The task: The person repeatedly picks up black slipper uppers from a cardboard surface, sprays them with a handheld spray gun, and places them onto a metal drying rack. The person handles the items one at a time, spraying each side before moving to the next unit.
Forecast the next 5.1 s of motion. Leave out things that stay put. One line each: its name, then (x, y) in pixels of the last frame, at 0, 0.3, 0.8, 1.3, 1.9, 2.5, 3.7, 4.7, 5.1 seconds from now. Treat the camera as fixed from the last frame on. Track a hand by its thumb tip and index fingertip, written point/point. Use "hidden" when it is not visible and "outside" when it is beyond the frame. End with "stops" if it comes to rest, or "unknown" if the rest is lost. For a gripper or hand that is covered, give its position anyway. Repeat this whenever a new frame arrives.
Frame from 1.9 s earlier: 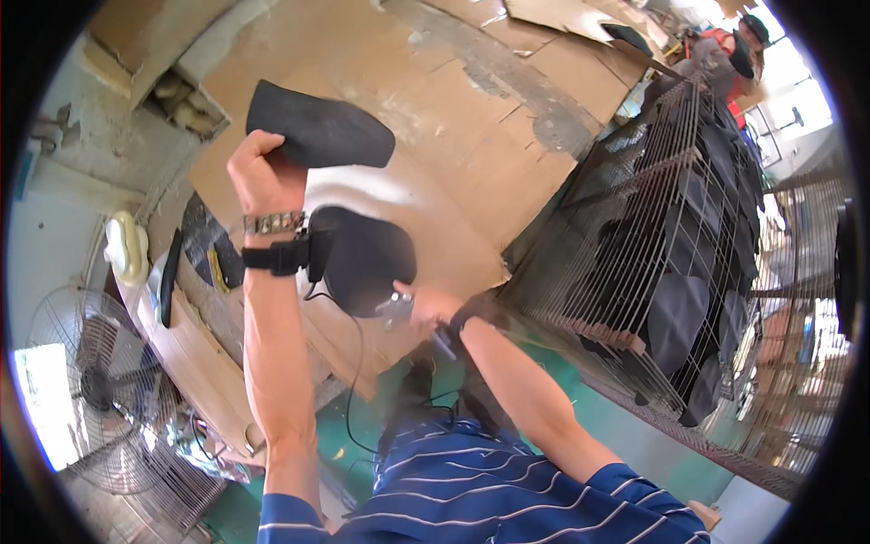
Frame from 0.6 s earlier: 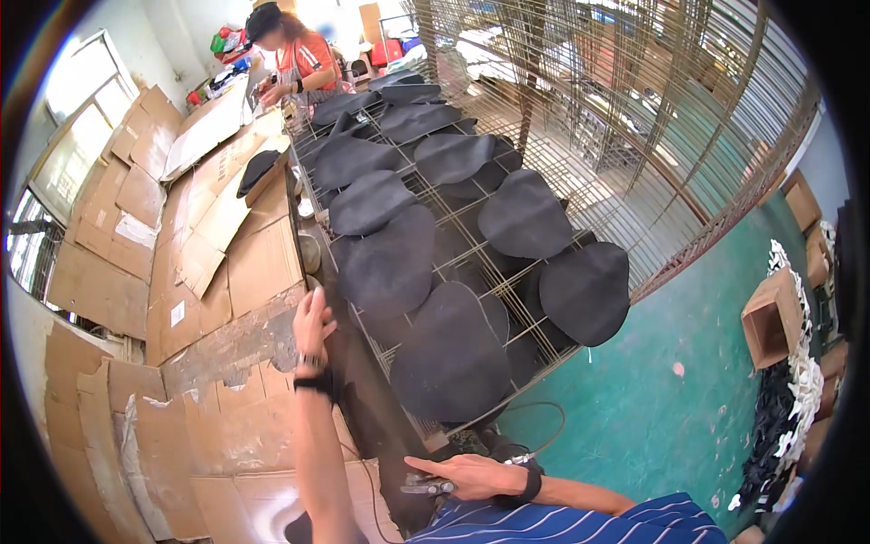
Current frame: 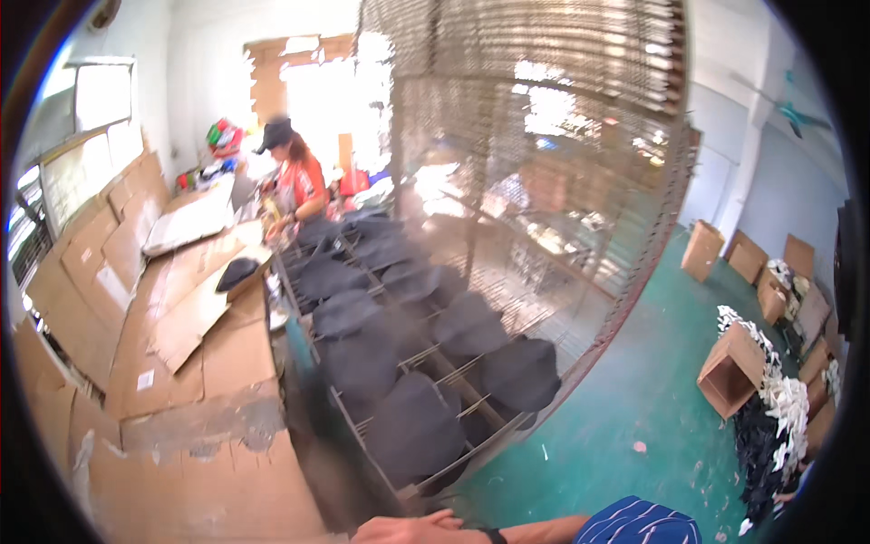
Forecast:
hinged wire rack shelf: (523, 190) (523, 190) (489, 166) (427, 202) (344, 344) (345, 367) stops
left hand: outside/(455, 531) outside/(442, 535) outside outside outside outside outside outside outside
right hand: outside (431, 480)/(419, 426) (619, 158)/(656, 132) (584, 249)/(603, 228) (414, 504)/(404, 488) outside outside outside outside

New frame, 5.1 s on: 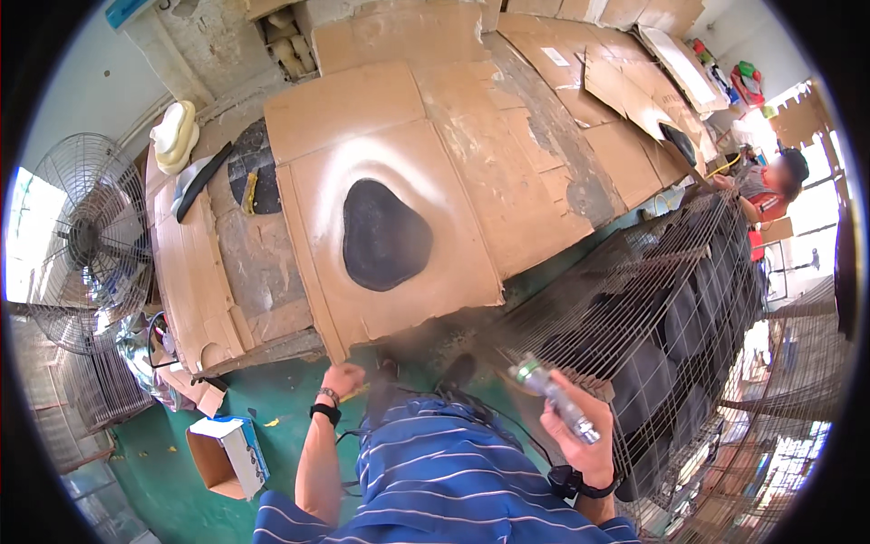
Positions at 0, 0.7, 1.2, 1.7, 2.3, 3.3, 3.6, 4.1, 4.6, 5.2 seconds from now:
metal spray gun: (555, 397) (555, 418) (541, 423) (546, 427) (548, 442) (572, 467) (584, 458) (544, 436) (546, 419) (559, 411)
black slipper upper: (385, 237) (387, 235) (385, 236) (393, 176) (631, 200) (653, 464) stops
left hand: (360, 371)/(361, 372) (361, 268)/(355, 262) (358, 267)/(353, 260) (371, 155)/(367, 155) (620, 158)/(630, 96) (689, 436)/(688, 426) (669, 320)/(666, 317) (376, 362)/(374, 365) (353, 393)/(360, 399) (360, 380)/(364, 384)
right hand: (539, 420)/(549, 379) (543, 439)/(555, 395) (530, 446)/(543, 395) (533, 447)/(554, 405) (537, 464)/(564, 424) (547, 486)/(596, 454) (565, 478)/(606, 442) (538, 454)/(544, 414) (540, 438)/(546, 394) (553, 427)/(559, 387)

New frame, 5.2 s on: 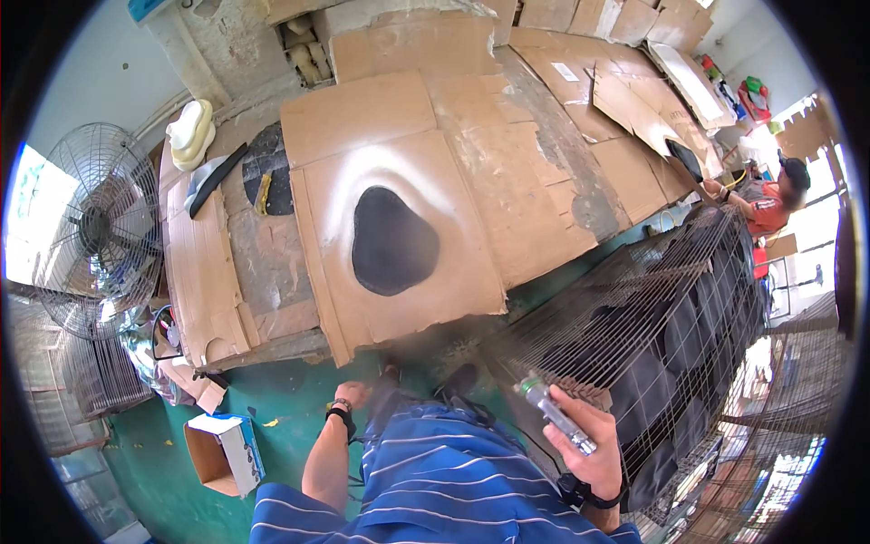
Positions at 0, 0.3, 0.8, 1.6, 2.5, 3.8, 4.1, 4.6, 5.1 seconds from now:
metal spray gun: (555, 413) (554, 401) (569, 403) (573, 426) (549, 449) (577, 468) (587, 456) (535, 402) (524, 418)
black slipper upper: (393, 242) (393, 242) (393, 242) (394, 242) (508, 131) (694, 423) stops
left hand: (361, 384)/(366, 388) (362, 387)/(364, 388) (376, 342)/(376, 346) (366, 271)/(363, 265) (452, 99)/(464, 94) (697, 334)/(687, 343) (542, 285)/(542, 288) (360, 414)/(356, 411) (358, 375)/(361, 375)
right hand: (549, 429)/(555, 389) (544, 424)/(553, 377) (557, 424)/(569, 383) (559, 444)/(577, 402) (539, 475)/(566, 429) (558, 488)/(600, 451) (574, 472)/(598, 438) (527, 422)/(536, 379) (521, 437)/(522, 389)

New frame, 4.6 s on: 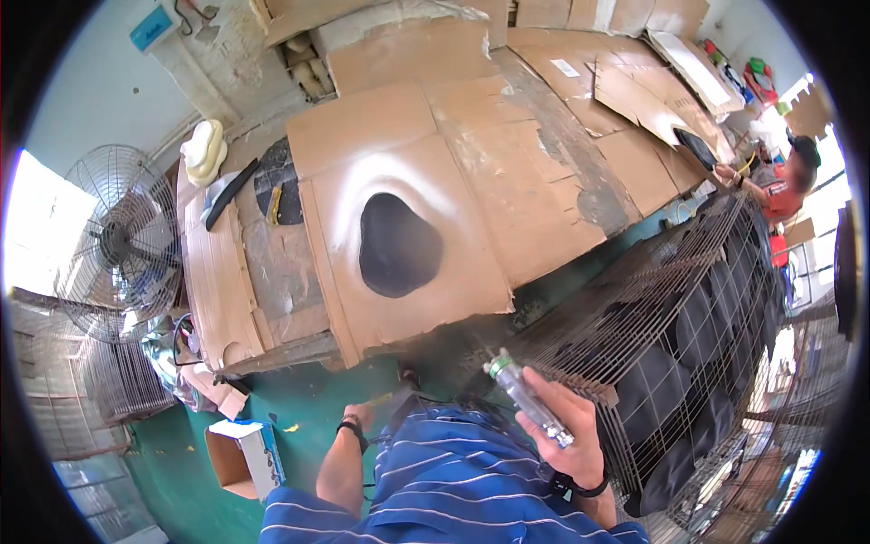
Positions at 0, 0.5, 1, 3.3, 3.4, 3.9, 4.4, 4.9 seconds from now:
metal spray gun: (527, 397) (516, 413) (536, 409) (539, 445) (542, 448) (551, 456) (558, 438) (532, 379)
black slipper upper: (398, 246) (398, 246) (398, 246) (635, 261) (698, 334) (656, 399) stops
left hand: (371, 416)/(367, 413) (369, 376)/(372, 377) (370, 386)/(373, 389) (595, 201)/(611, 199) (683, 274)/(696, 277) (653, 350)/(648, 337) (425, 341)/(424, 344) (374, 411)/(370, 407)
right hand: (521, 418)/(528, 373) (513, 433)/(512, 382) (534, 424)/(538, 380) (531, 469)/(562, 422) (528, 468)/(563, 426) (538, 480)/(575, 435) (556, 460)/(567, 412) (525, 399)/(534, 347)

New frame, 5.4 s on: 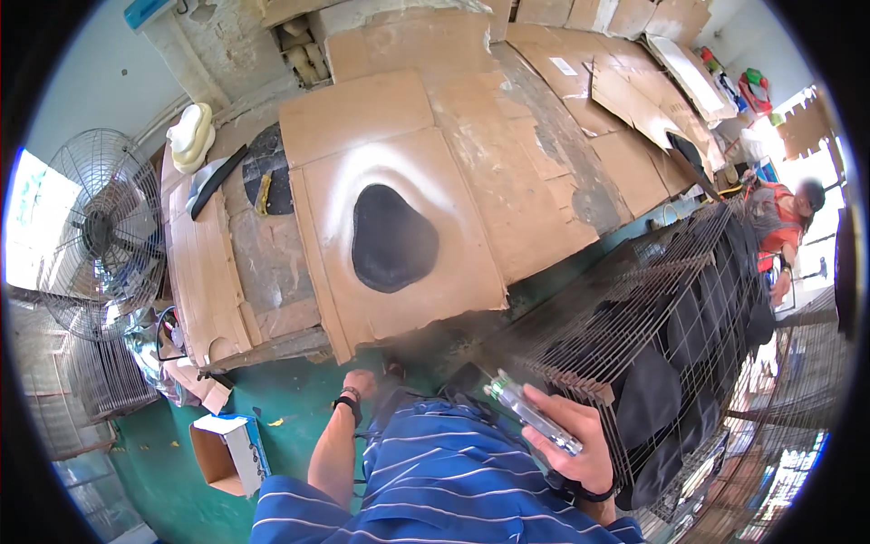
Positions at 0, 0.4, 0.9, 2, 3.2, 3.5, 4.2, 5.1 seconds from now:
metal spray gun: (533, 413) (549, 413) (569, 412) (567, 432) (559, 456) (568, 447) (540, 397) (552, 394)
black slipper upper: (393, 239) (393, 239) (393, 239) (396, 228) (698, 325) (676, 348) stops
left hand: (370, 373)/(373, 374) (372, 384)/(372, 382) (375, 348)/(376, 353) (375, 203)/(365, 194) (696, 274)/(694, 270) (573, 277)/(571, 276) (373, 380)/(373, 373) (389, 294)/(384, 281)
right hand: (528, 431)/(530, 383) (542, 427)/(548, 385) (560, 429)/(570, 388) (553, 453)/(575, 412) (545, 480)/(579, 438) (557, 474)/(586, 426) (536, 419)/(540, 369) (544, 414)/(553, 365)

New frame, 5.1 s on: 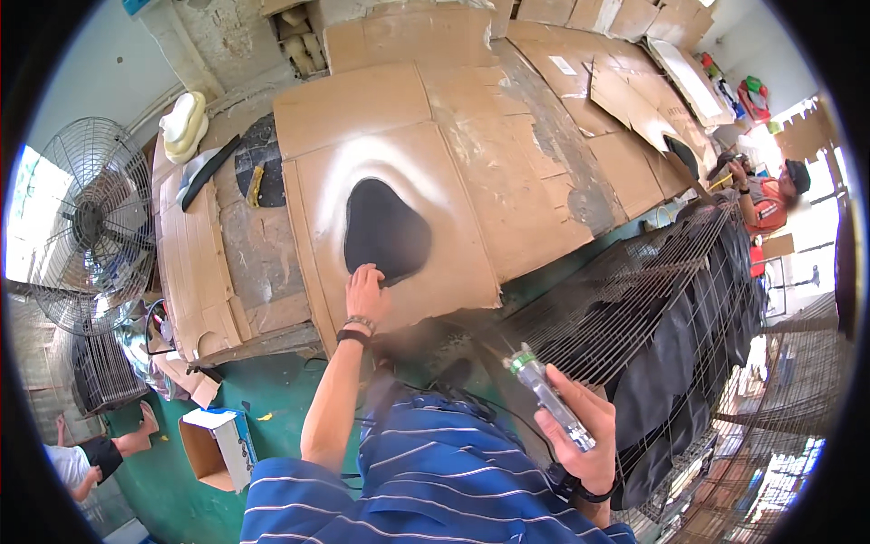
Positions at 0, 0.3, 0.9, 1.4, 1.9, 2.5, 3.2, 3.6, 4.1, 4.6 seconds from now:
metal spray gun: (549, 397) (534, 419) (545, 415) (572, 418) (557, 435) (527, 442) (555, 447) (574, 457) (604, 468) hidden
black slipper upper: (385, 231) (385, 231) (385, 231) (385, 231) (391, 233) (411, 227) (616, 208) (757, 319) (733, 380) (731, 406)
left hand: (383, 289)/(378, 276) (365, 330)/(361, 324) (362, 353)/(362, 349) (364, 279)/(361, 274) (364, 263)/(358, 257) (391, 192)/(383, 192) (543, 127)/(557, 130) (755, 242)/(757, 248) (738, 349)/(723, 343) (708, 282)/(700, 277)
right hand: (540, 417)/(552, 368) (526, 440)/(529, 390) (538, 432)/(543, 390) (558, 438)/(571, 400) (543, 452)/(563, 412) (514, 460)/(536, 419) (542, 467)/(577, 424) (556, 476)/(591, 442) (586, 487)/(615, 461) (573, 477)/(606, 443)

